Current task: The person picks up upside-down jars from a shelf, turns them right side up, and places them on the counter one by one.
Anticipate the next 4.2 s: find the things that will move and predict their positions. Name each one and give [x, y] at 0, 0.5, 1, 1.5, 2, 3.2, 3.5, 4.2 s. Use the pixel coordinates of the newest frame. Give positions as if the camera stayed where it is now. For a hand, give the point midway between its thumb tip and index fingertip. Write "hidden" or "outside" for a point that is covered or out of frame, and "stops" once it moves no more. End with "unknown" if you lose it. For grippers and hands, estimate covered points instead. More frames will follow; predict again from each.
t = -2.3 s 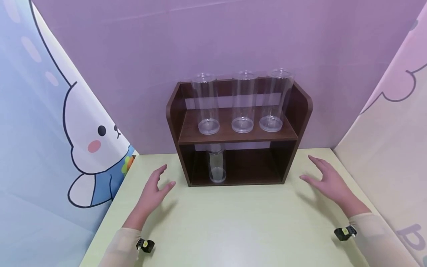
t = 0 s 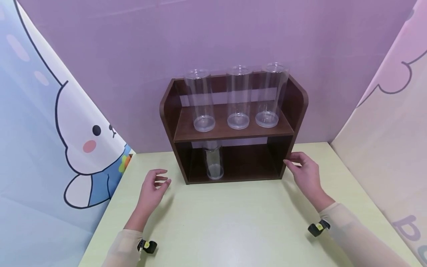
left hand: [166, 176] [168, 180] [183, 185] [198, 180] [205, 169] [212, 163] stops

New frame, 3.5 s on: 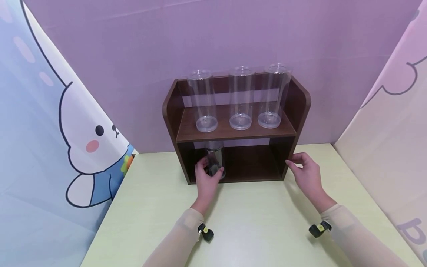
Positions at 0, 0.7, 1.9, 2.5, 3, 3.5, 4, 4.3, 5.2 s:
clear plastic jar with lid: [215, 159] [215, 160] [217, 176] [218, 175] [218, 171] [222, 171] [226, 172] [229, 175] [232, 177]
left hand: [214, 163] [215, 163] [215, 183] [215, 183] [215, 176] [219, 174] [221, 177] [223, 180] [226, 182]
right hand: [288, 160] [288, 160] [288, 160] [288, 160] [291, 159] [276, 157] [247, 158] [241, 160] [236, 169]

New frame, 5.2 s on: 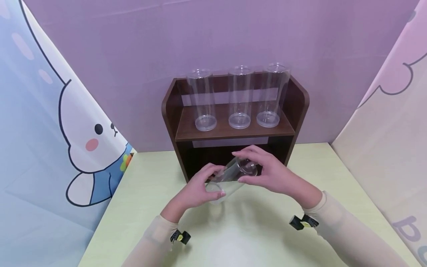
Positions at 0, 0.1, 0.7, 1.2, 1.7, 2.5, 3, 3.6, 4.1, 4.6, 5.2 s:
clear plastic jar with lid: [232, 176] [232, 175] [232, 164] [231, 161] [230, 162] [229, 166] [226, 168] [221, 172] [217, 174] [208, 183] [196, 183]
left hand: [225, 182] [224, 180] [207, 170] [203, 166] [206, 168] [203, 166] [201, 162] [201, 162] [203, 163] [203, 169] [196, 169]
right hand: [235, 168] [236, 168] [247, 155] [253, 152] [252, 154] [250, 162] [246, 172] [238, 182] [236, 185] [239, 188] [239, 189]

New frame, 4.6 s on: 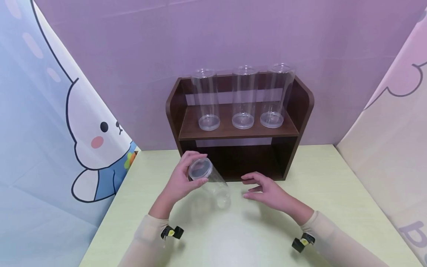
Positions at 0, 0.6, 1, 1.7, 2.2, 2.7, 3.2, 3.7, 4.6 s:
clear plastic jar with lid: [211, 182] [199, 182] stops
left hand: [206, 168] [198, 168] [196, 168] [197, 170] [198, 170] [199, 171] [200, 171] [199, 171] [180, 166]
right hand: [242, 188] [242, 190] [242, 190] [242, 191] [243, 192] [242, 193] [242, 193] [245, 192] [261, 172]

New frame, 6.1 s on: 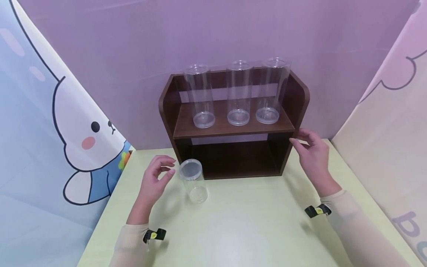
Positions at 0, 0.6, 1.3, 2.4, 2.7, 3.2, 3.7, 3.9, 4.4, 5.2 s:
clear plastic jar with lid: [201, 96] [201, 96] [201, 96] [201, 96] [201, 96] [201, 97] [202, 97] [203, 99] [206, 107] [208, 118]
left hand: [173, 166] [174, 164] [190, 148] [196, 100] [198, 100] [199, 102] [200, 102] [201, 105] [204, 114] [207, 125]

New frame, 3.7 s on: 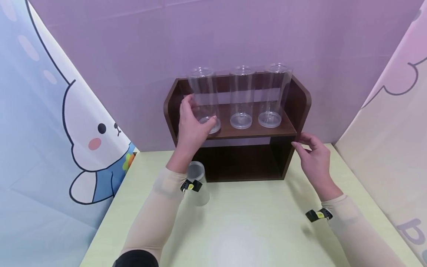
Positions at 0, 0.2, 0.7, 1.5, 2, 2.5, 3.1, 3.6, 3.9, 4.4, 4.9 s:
clear plastic jar with lid: [206, 100] [207, 102] [209, 110] [211, 121] [217, 133] [221, 143] [226, 150] [232, 161] [236, 166] [237, 170] [240, 176]
left hand: [203, 106] [204, 108] [207, 117] [210, 128] [216, 140] [219, 152] [224, 159] [230, 169] [233, 174] [234, 178] [237, 182]
right hand: [294, 139] [294, 139] [294, 139] [294, 139] [294, 139] [294, 139] [294, 140] [294, 140] [294, 140] [300, 140] [254, 160]

